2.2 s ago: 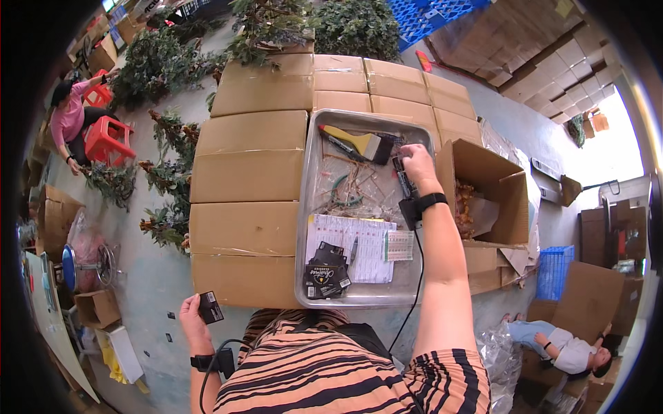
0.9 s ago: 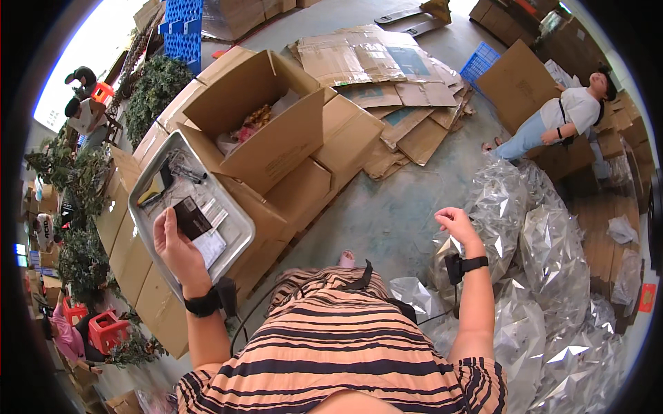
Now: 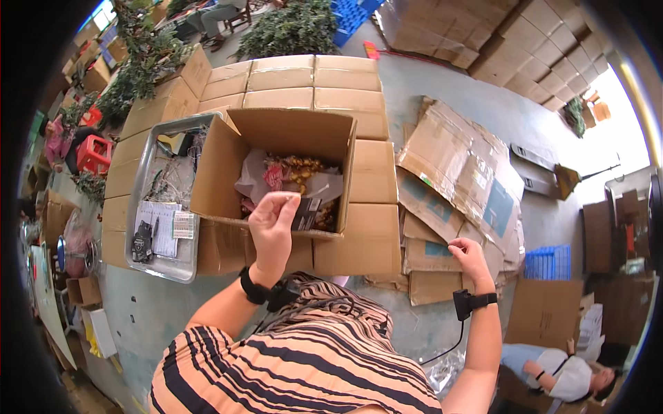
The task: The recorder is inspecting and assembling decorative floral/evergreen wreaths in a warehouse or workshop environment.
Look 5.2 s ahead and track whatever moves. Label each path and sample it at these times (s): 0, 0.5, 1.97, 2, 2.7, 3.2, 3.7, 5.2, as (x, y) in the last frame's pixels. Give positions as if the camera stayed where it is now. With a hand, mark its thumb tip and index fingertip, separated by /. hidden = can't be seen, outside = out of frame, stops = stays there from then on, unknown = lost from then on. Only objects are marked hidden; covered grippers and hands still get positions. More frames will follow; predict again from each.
black card hang tag: (306, 213) (307, 215) (355, 131) (355, 131) (355, 130) (386, 155) (382, 276) (151, 325)
left hand: (295, 199)/(296, 198) (290, 209)/(291, 207) (348, 129)/(346, 128) (348, 129)/(347, 128) (352, 128)/(350, 126) (382, 148)/(381, 151) (378, 269)/(378, 269) (136, 323)/(140, 322)
right hand: (449, 248)/(450, 245) (447, 118)/(445, 119) (395, 85)/(389, 79) (393, 84)/(387, 78) (371, 102)/(370, 89) (393, 119)/(385, 105) (407, 154)/(398, 137) (170, 214)/(173, 211)

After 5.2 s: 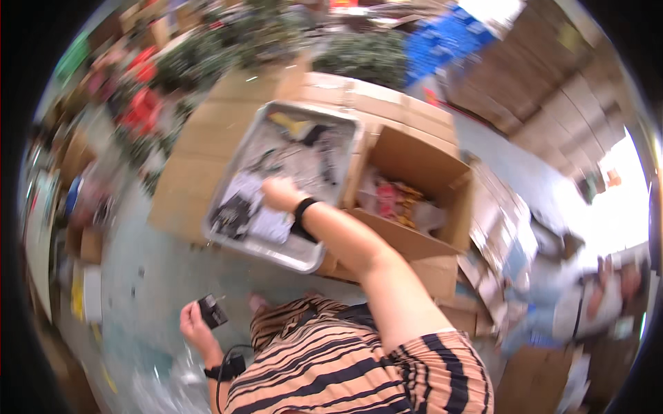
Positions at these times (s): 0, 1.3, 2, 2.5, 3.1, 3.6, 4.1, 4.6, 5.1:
black card hang tag: (212, 312) (151, 248) (144, 212) (142, 194) (147, 179) hidden hidden hidden hidden
left hand: (192, 305)/(196, 304) (142, 235)/(145, 236) (138, 199)/(141, 201) (139, 180)/(141, 182) (144, 167)/(147, 169) (191, 50)/(193, 52) (209, 13)/(211, 20) (211, 21)/(214, 26) (208, 6)/(209, 8)
right hand: (269, 198)/(271, 197) (293, 182)/(300, 179) (300, 173)/(306, 174) (303, 184)/(307, 186) (283, 194)/(294, 181) (282, 214)/(294, 206) (277, 222)/(288, 215) (282, 223)/(292, 214) (284, 225)/(294, 218)

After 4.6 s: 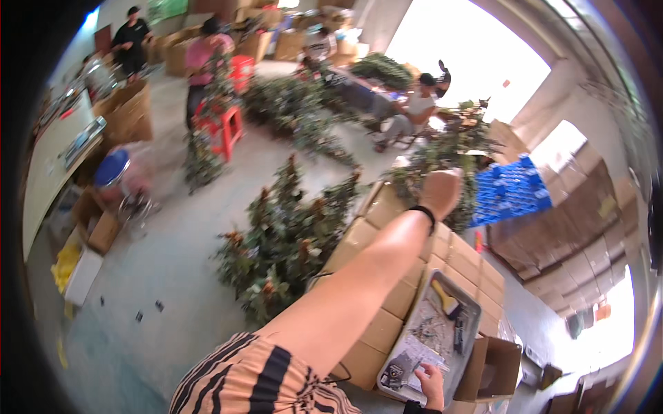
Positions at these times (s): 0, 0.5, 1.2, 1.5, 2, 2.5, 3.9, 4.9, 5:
black card hang tag: hidden hidden (380, 305) (382, 312) (356, 314) (331, 287) hidden (315, 320) (316, 318)
thin tag fastener string: hidden hidden (408, 302) (401, 301) (364, 316) (342, 286) hidden hidden hidden
left hand: (458, 176)/(454, 182) (473, 163)/(471, 165) (379, 286)/(381, 291) (383, 293)/(385, 299) (357, 312)/(360, 308) (320, 284)/(327, 275) (297, 283)/(302, 280) (326, 306)/(325, 304) (323, 303)/(322, 300)
right hand: (415, 373)/(421, 366) (420, 377)/(425, 371) (414, 306)/(410, 300) (405, 299)/(408, 289) (369, 318)/(367, 315) (346, 300)/(347, 289) (304, 289)/(304, 283) (333, 306)/(329, 306) (331, 304)/(326, 306)

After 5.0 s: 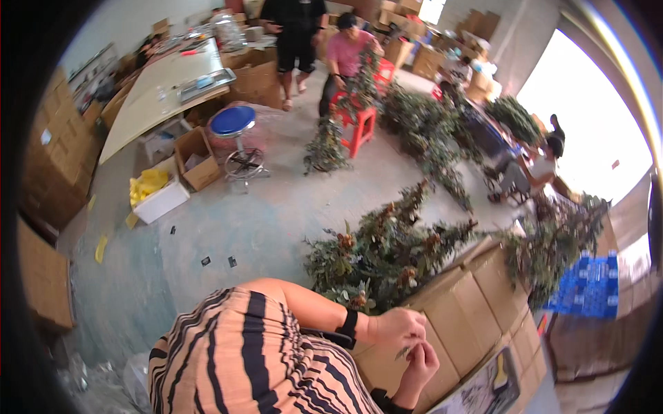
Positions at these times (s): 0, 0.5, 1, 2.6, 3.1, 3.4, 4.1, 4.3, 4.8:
black card hang tag: (403, 352) hidden hidden (348, 180) (346, 177) (358, 179) (316, 315) (328, 332) (359, 373)
small artificial evergreen tree with blue berries: (325, 148) (325, 148) (325, 148) (330, 139) (334, 139) (360, 116) (489, 195) (495, 255) (507, 321)
left hand: (419, 343)/(419, 340) (395, 308)/(399, 307) (365, 224)/(369, 225) (325, 121)/(325, 115) (333, 127)/(332, 122) (373, 96)/(370, 92) (561, 84)/(558, 78) (605, 104)/(597, 125) (620, 278)/(613, 260)
right hand: (419, 344)/(415, 344) (393, 315)/(390, 312) (362, 238)/(361, 236) (359, 181)/(359, 183) (355, 177)/(354, 180) (361, 183)/(361, 184) (328, 325)/(328, 325) (324, 352)/(324, 350) (369, 386)/(367, 385)

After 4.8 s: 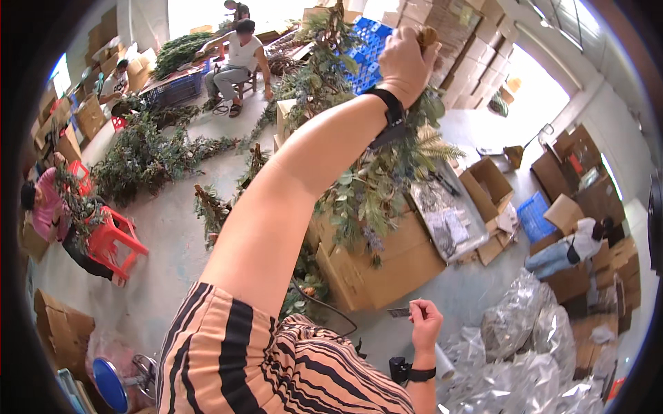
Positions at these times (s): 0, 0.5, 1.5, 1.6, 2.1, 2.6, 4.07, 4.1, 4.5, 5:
black card hang tag: (399, 312) (415, 266) (424, 247) (425, 246) (439, 223) (440, 201) hidden hidden hidden hidden
small artificial evergreen tree with blue berries: (385, 160) (408, 157) (428, 129) (419, 137) (431, 163) (428, 170) (446, 162) stops
left hand: (439, 45)/(413, 40) (448, 58)/(429, 46) (455, 12)/(436, 11) (454, 20)/(432, 11) (464, 54)/(440, 46) (469, 71)/(439, 53) (399, 173)/(409, 159) (399, 172)/(408, 158) (395, 171)/(395, 164) (401, 161)/(395, 161)
right hand: (413, 304)/(412, 305) (424, 261)/(423, 262) (431, 242)/(430, 242) (433, 240)/(433, 241) (445, 213)/(445, 213) (447, 180)/(444, 181) (406, 177)/(407, 183) (405, 175)/(405, 181) (403, 169)/(400, 169) (403, 167)/(400, 165)

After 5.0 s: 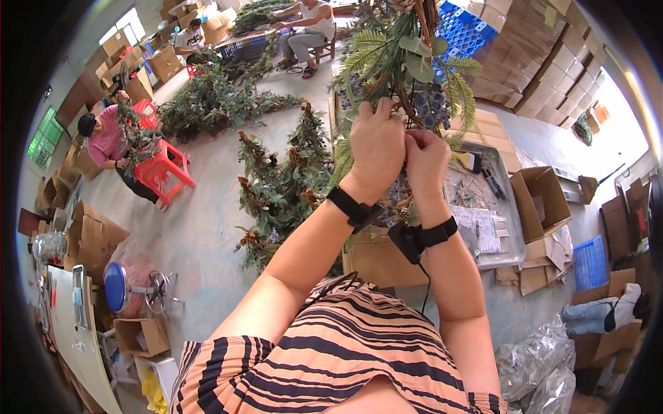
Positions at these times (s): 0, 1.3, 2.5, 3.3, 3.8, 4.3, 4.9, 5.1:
black card hang tag: hidden hidden (399, 166) (410, 167) (414, 157) stops
thin tag fastener string: hidden hidden (399, 146) (414, 142) (417, 135) hidden hidden hidden
left hand: (400, 126)/(394, 125) (404, 142)/(400, 143) (387, 126)/(386, 122) (404, 144)/(405, 140) (407, 149)/(411, 142) (408, 150)/(411, 143) (404, 153)/(416, 140) (404, 152)/(417, 140)
right hand: (408, 136)/(407, 134) (401, 143)/(408, 149) (412, 157)/(408, 151) (425, 145)/(427, 140) (426, 143)/(422, 140) (428, 142)/(433, 134) stops

